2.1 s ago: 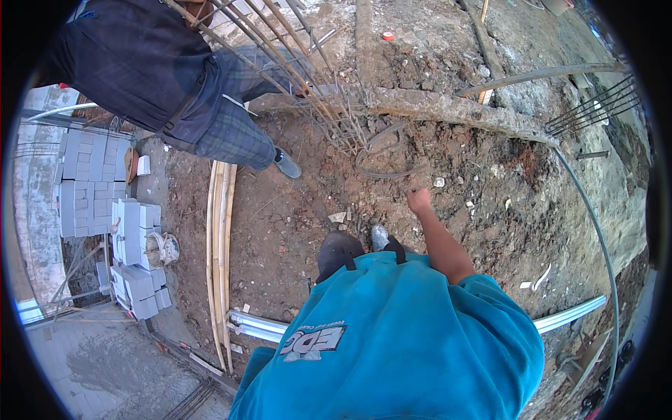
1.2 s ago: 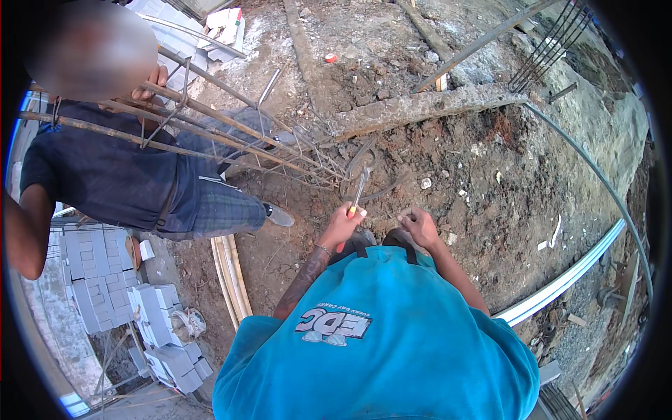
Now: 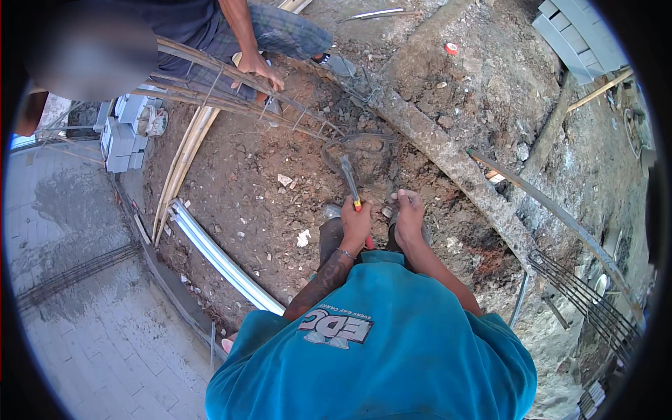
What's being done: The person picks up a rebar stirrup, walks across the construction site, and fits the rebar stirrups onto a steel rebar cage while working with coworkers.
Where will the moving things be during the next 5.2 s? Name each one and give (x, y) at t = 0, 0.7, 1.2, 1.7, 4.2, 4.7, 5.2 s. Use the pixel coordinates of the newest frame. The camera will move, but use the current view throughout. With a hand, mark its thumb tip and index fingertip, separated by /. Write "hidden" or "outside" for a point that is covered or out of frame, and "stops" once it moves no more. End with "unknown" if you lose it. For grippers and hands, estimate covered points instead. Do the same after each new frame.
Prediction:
red-handled pliers: (354, 193) (365, 165) stops
short piece of tie wire: (391, 199) (388, 105) (367, 143) (360, 145) hidden hidden hidden
steel rebar cage: (200, 82) (200, 82) (200, 82) (200, 82) outside outside outside
left hand: (369, 203)/(365, 204) (365, 174)/(359, 168) (365, 144)/(363, 140) (345, 144)/(350, 147) unknown
right hand: (400, 193)/(399, 194) (392, 105)/(391, 110) (369, 127)/(366, 128) (391, 116)/(387, 115) (298, 2)/outside (306, 6)/outside (325, 5)/outside

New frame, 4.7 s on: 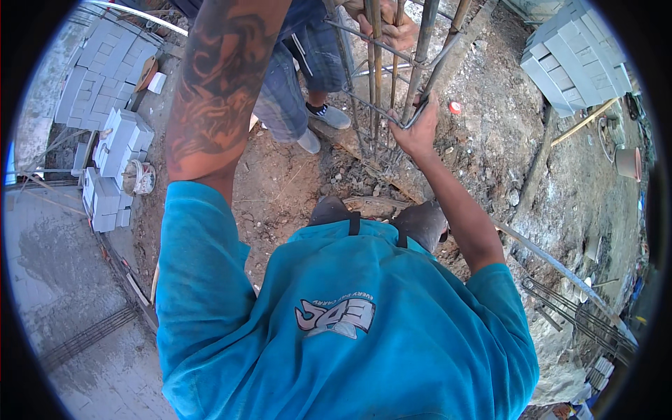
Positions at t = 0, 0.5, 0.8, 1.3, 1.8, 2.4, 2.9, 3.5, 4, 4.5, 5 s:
steel rebar cage: (399, 52) (417, 64) (404, 70) (394, 141) (379, 146) (391, 137) (397, 139) (399, 140) (399, 137) stops
right hand: (390, 115)/(427, 88) (405, 114)/(444, 100) (394, 119)/(433, 108) (393, 169)/(418, 145) (406, 152)/(414, 148) (399, 150)/(405, 146) (396, 149)/(413, 142) (407, 150)/(413, 146) (406, 147)/(418, 141) (403, 147)/(418, 140) (400, 148)/(417, 141)

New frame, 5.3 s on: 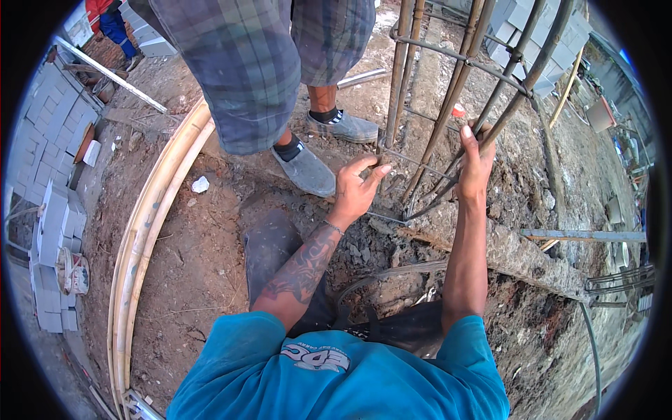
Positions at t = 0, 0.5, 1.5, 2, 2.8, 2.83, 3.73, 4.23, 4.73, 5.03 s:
steel rebar cage: (459, 76) (461, 82) (449, 82) (442, 94) (460, 78) (460, 78) (474, 107) (424, 102) (444, 112) (443, 120)
left hand: (389, 169)/(381, 165) (388, 172)/(380, 166) (360, 153)/(377, 164) (377, 146)/(372, 157) (440, 196)/(434, 196) (439, 195)/(433, 194) (420, 152)/(382, 90) (392, 81)/(397, 64) (397, 98)/(399, 76) (405, 101)/(407, 97)
right hand: (462, 128)/(472, 115) (463, 130)/(469, 127) (445, 139)/(455, 130) (437, 140)/(453, 132) (448, 137)/(466, 133) (449, 138)/(466, 134) (449, 159)/(466, 146) (452, 171)/(424, 158) (454, 169)/(430, 162) (451, 170)/(432, 166)

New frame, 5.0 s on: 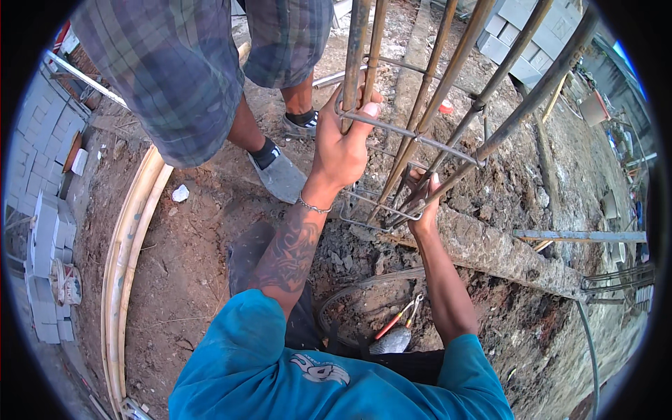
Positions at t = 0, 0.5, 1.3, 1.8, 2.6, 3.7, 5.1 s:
steel rebar cage: (425, 121) (419, 118) (432, 118) (470, 130) (481, 145) (417, 131) (425, 131)
left hand: (373, 102)/(377, 96) (367, 106)/(372, 90) (307, 155)/(319, 139) (356, 156)/(362, 139) (371, 163)/(356, 139) (353, 204)/(339, 133) (432, 22)/outside
right hand: (437, 174)/(416, 169) (431, 173)/(412, 173) (427, 173)/(416, 173) (445, 181)/(435, 171) (447, 187)/(437, 173) (428, 180)/(420, 166) (426, 183)/(411, 166)

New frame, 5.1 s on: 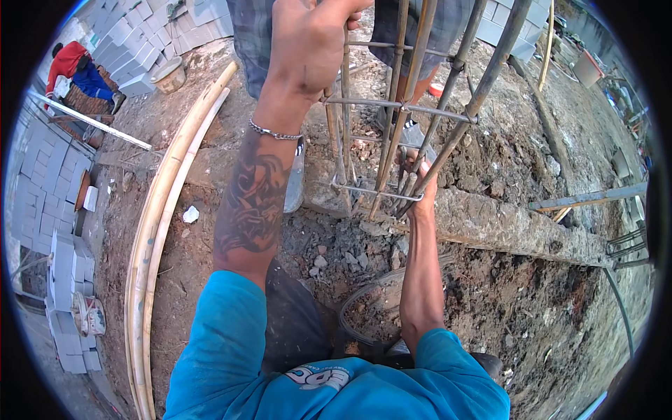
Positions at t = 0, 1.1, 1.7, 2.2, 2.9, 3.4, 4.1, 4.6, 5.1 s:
steel rebar cage: (404, 105) (392, 102) (402, 101) (415, 102) (402, 95) (395, 87) (476, 89) (486, 80) (480, 81)
left hand: outside outside (352, 2)/outside (338, 153)/(333, 135) (353, 146)/(340, 128) (340, 130)/(337, 121) (361, 160)/(348, 133) (365, 153)/(356, 138) (368, 150)/(353, 136)
right hand: (423, 163)/(407, 149) (420, 155)/(406, 152) (420, 157)/(412, 152) (422, 157)/(412, 155) (422, 159)/(409, 148) (429, 147)/(409, 135) (453, 157)/(440, 138) (435, 139)/(434, 137) (406, 94)/(365, 124)

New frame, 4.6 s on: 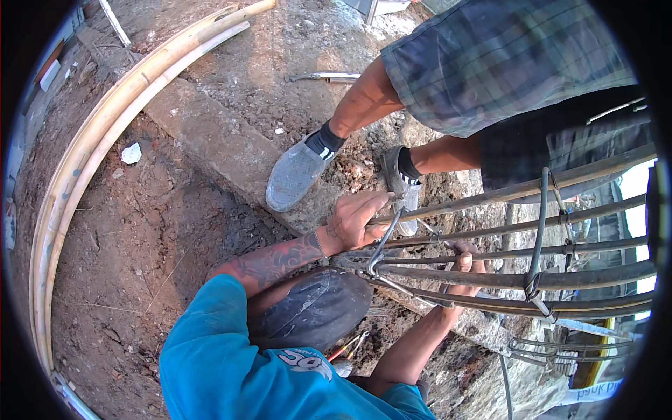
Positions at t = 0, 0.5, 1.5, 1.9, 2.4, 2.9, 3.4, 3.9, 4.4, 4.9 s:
steel rebar cage: (541, 247) (538, 246) (512, 228) (497, 247) (498, 234) (505, 227) (497, 224) (511, 228) (511, 215) (511, 201)
left hand: (389, 223)/(386, 197) (393, 220)/(385, 195) (392, 214)/(382, 199) (394, 217)/(387, 200) (371, 211)/(385, 195) (394, 282)/(391, 212) (393, 278)/(389, 206) (387, 247)/(386, 199) stops
right hand: (465, 254)/(460, 244) (467, 195)/(400, 185) (434, 204)/(402, 182) (451, 182)/(449, 151) (480, 147)/(471, 142) (461, 134)/(452, 136) (461, 141)/(455, 149) (507, 153)/(504, 116) (453, 118)/(466, 142) (435, 108)/(449, 86)

